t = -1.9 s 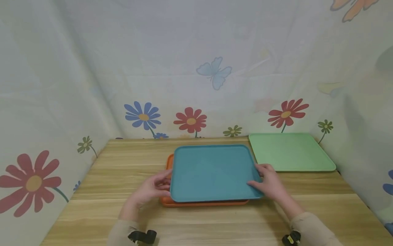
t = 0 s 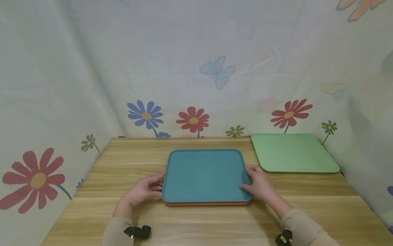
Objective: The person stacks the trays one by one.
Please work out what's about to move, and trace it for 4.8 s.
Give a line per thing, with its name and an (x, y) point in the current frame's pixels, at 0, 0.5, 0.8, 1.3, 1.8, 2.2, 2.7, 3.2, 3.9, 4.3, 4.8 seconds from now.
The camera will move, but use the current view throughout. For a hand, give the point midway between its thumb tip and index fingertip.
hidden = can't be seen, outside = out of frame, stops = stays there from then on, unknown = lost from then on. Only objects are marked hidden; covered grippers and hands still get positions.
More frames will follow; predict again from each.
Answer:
light green tray: (293, 152) (293, 152) (293, 152) (293, 152) (293, 152) (293, 153) (294, 157) (296, 162) (300, 170) (302, 175) (302, 176)
left hand: (161, 181) (162, 181) (159, 179) (159, 173) (168, 171) (180, 168) (200, 169) (220, 171) (242, 178) (249, 182) (258, 186)
right hand: (239, 175) (241, 176) (256, 171) (267, 168) (271, 169) (271, 173) (273, 179) (274, 184) (273, 192) (273, 196) (283, 192)

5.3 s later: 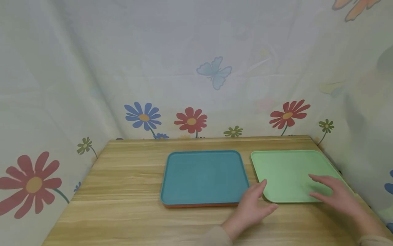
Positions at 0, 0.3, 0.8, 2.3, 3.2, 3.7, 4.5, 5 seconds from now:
light green tray: (300, 176) (300, 176) (300, 176) (301, 176) (304, 177) (299, 175) (281, 167) (270, 168)
left hand: (265, 190) (267, 188) (271, 188) (271, 190) (270, 186) (262, 182) (241, 178) (229, 179)
right hand: (302, 183) (311, 181) (321, 181) (330, 186) (336, 190) (332, 189) (315, 181) (304, 180)

